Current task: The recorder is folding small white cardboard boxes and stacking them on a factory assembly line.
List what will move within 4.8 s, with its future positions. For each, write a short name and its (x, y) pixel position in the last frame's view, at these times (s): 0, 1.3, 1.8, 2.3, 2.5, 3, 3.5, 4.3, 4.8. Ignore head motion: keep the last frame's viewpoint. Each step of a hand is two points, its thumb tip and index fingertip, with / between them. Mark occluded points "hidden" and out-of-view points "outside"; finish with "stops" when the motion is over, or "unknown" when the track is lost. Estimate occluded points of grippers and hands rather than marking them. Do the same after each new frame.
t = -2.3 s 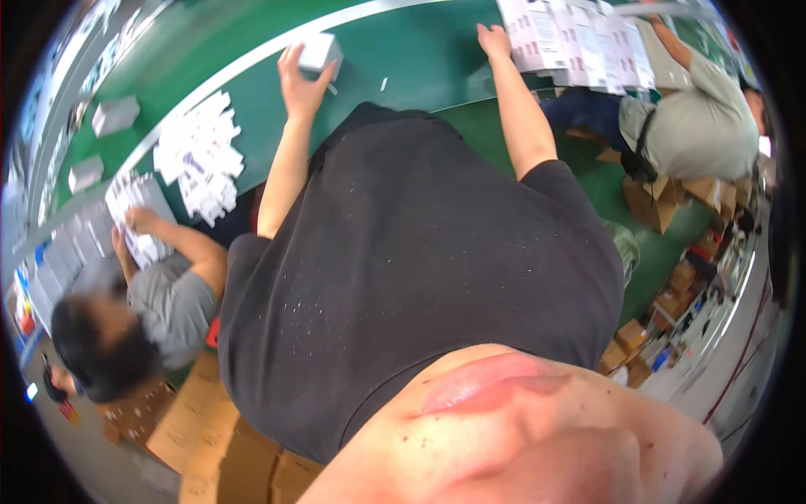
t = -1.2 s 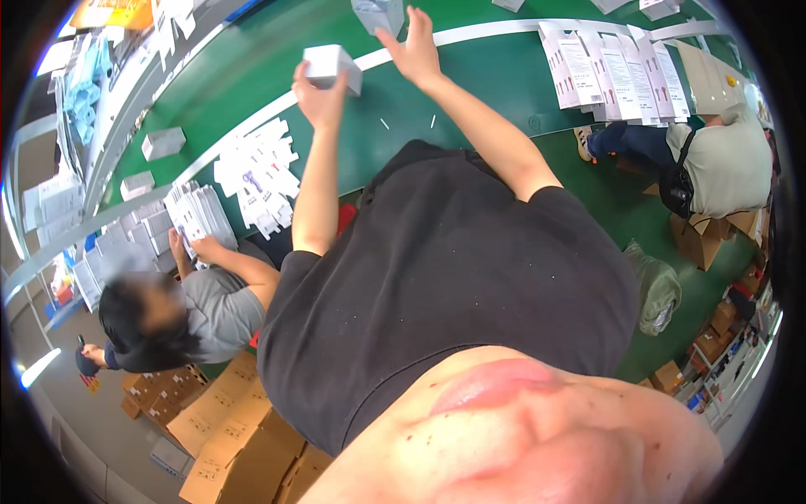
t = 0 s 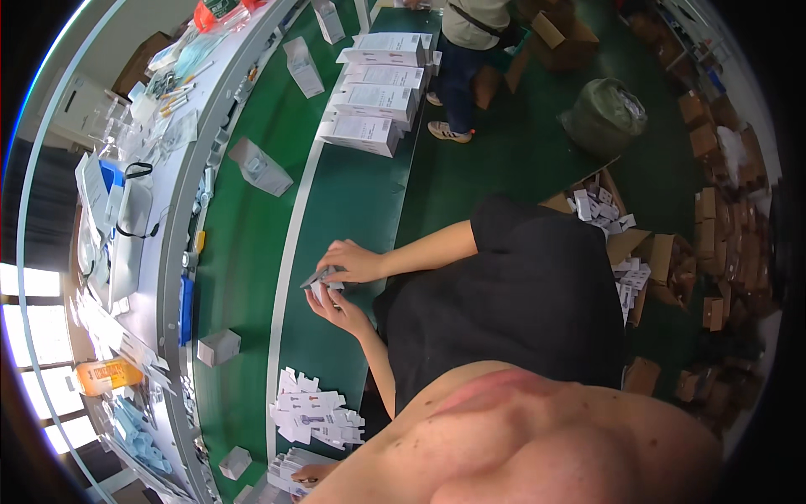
small white cardboard box: (324, 285) (306, 302) (309, 290) (296, 293) (283, 294) (208, 338) (199, 409) stops
small white cardboard box: (262, 168) (262, 168) (262, 168) (262, 168) (262, 168) (262, 168) (254, 262) (296, 244) (298, 262)
left hand: (331, 290)/(319, 278) (335, 274)/(301, 281) (329, 284)/(307, 288) (345, 279)/(314, 286) (346, 278)/(315, 269) (234, 315)/(220, 344) (249, 297)/(228, 307) (322, 251)/(309, 246) (328, 246)/(306, 239)
right hand: (329, 281)/(319, 271) (326, 291)/(316, 290) (326, 300)/(308, 289) (339, 294)/(326, 289) (338, 286)/(321, 277) (258, 261)/(258, 225) (271, 248)/(260, 248) (316, 244)/(304, 241) (314, 261)/(295, 244)

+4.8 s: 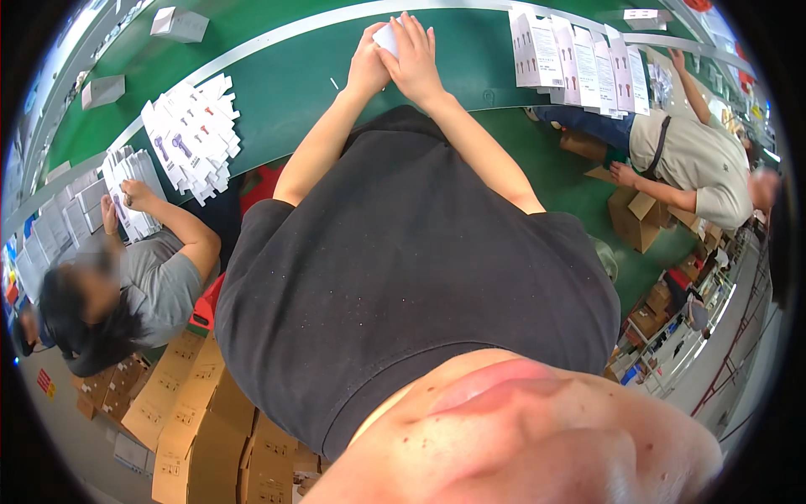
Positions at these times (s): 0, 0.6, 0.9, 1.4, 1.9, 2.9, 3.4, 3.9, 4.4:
small white cardboard box: (388, 39) (384, 39) (377, 40) (373, 41) (315, 0) (96, 100) stops
small white cardboard box: outside outside outside outside outside (378, 50) (353, 48) (346, 48) (326, 20)
left hand: (398, 54)/(397, 28) (402, 53)/(385, 15) (402, 50)/(383, 13) (398, 55)/(379, 16) (345, 19)/outside (363, 52)/(357, 33) (369, 68)/(360, 43) (369, 70)/(333, 35) (350, 35)/(309, 5)
right hand: (380, 49)/(390, 21) (389, 45)/(401, 21) (390, 43)/(396, 20) (380, 53)/(389, 26) outside (374, 58)/(375, 45) (350, 59)/(351, 38) (344, 69)/(344, 43) (362, 34)/(379, 2)

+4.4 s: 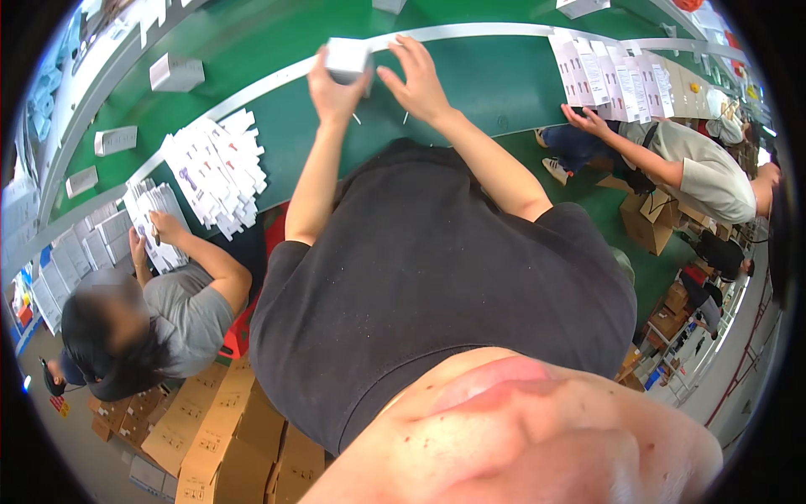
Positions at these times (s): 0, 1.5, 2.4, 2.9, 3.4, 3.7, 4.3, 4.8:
small white cardboard box: (346, 60) (165, 97) stops
small white cardboard box: (389, 4) (410, 83) (389, 96) (394, 90) (275, 31) (266, 24) (171, 145) (171, 145)
small white cardboard box: (582, 6) (582, 6) (582, 6) (582, 6) (582, 6) outside (387, 65) (395, 122)
left hand: (365, 72)/(324, 44) (393, 90)/(391, 72) (403, 108)/(374, 64) (401, 107)/(376, 68) (282, 28)/(243, 28) (276, 40)/(242, 30) (380, 71)/(360, 53) (379, 88)/(371, 67)
right hand: (379, 72)/(392, 39) (408, 89)/(411, 73) (392, 101)/(387, 82) (381, 114)/(380, 86) (505, 10)/(522, 8) outside (403, 78)/(400, 67) (408, 84)/(405, 71)

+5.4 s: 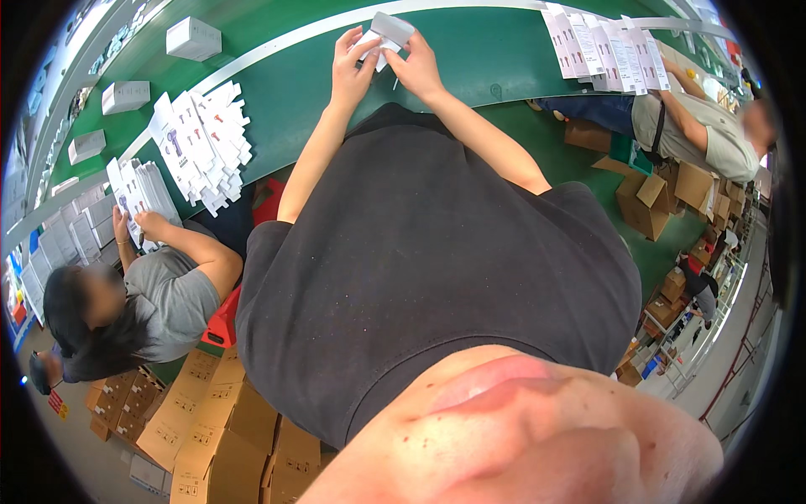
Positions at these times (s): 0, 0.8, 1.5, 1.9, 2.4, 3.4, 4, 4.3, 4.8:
small white cardboard box: (383, 43) (363, 51) (361, 51) (362, 50) (362, 47) (358, 42) (356, 48) (360, 43) (363, 50)
left hand: (377, 54)/(378, 39) (379, 66)/(365, 35) (381, 68)/(357, 30) (382, 67)/(360, 33) (380, 67)/(357, 33) (382, 67)/(347, 31) (375, 71)/(348, 33) (375, 72)/(352, 37) (371, 75)/(353, 40)
right hand: (387, 48)/(393, 27) (362, 62)/(361, 37) (369, 51)/(364, 35) (377, 54)/(364, 46) (366, 58)/(360, 47) (355, 59)/(352, 47) (366, 65)/(360, 52) (361, 63)/(358, 50) (365, 76)/(359, 55)

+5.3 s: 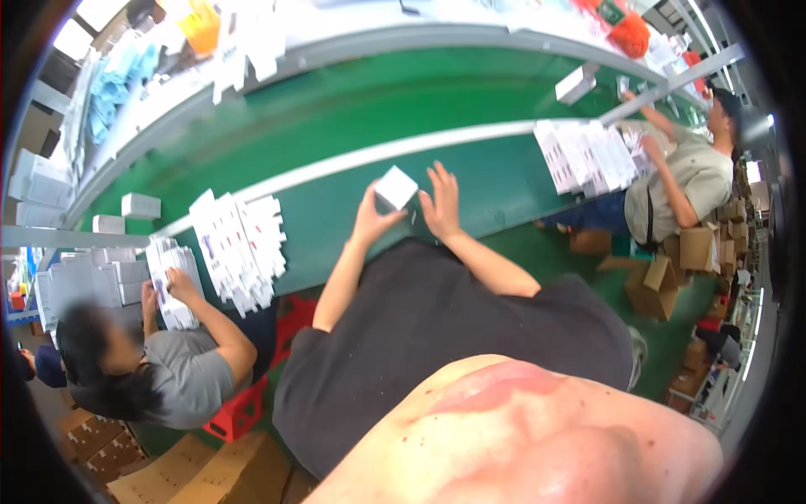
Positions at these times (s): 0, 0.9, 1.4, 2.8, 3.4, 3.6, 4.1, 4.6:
small white cardboard box: (395, 189) (390, 194) (419, 192) (212, 144) stops
small white cardboard box: (576, 83) (576, 83) (576, 83) (576, 83) (576, 83) (506, 59) (474, 91) (424, 169)
left hand: (399, 213)/(380, 181) (398, 214)/(379, 189) (397, 219)/(379, 196) (399, 200)/(401, 196) (408, 208)/(409, 204) (408, 208)/(408, 205) (410, 184)/(404, 171) (392, 183)/(386, 167)

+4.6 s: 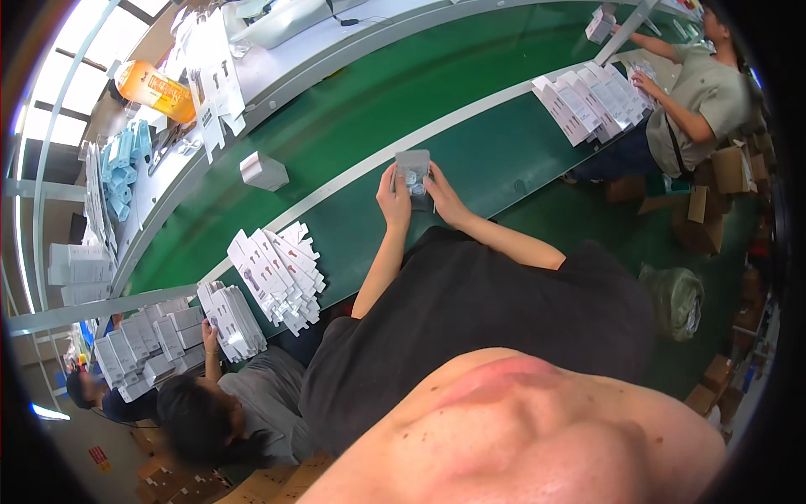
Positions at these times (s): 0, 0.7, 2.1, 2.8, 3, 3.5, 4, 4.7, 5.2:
small white cardboard box: (412, 175) (418, 177) (408, 184) (406, 181) (402, 180) (399, 176) (395, 177) (397, 185) (395, 178)
left hand: (407, 180)/(398, 166) (408, 176)/(402, 160) (427, 193)/(410, 169) (425, 193)/(395, 166) (425, 193)/(395, 167) (419, 190)/(392, 166) (412, 194)/(391, 170) (424, 204)/(403, 174) (419, 199)/(396, 171)
right hand: (426, 181)/(427, 163) (433, 183)/(430, 162) (410, 190)/(405, 171) (412, 192)/(400, 176) (412, 194)/(401, 178) (408, 194)/(396, 176) (411, 193)/(405, 179) (421, 202)/(415, 186) (414, 196)/(405, 181)

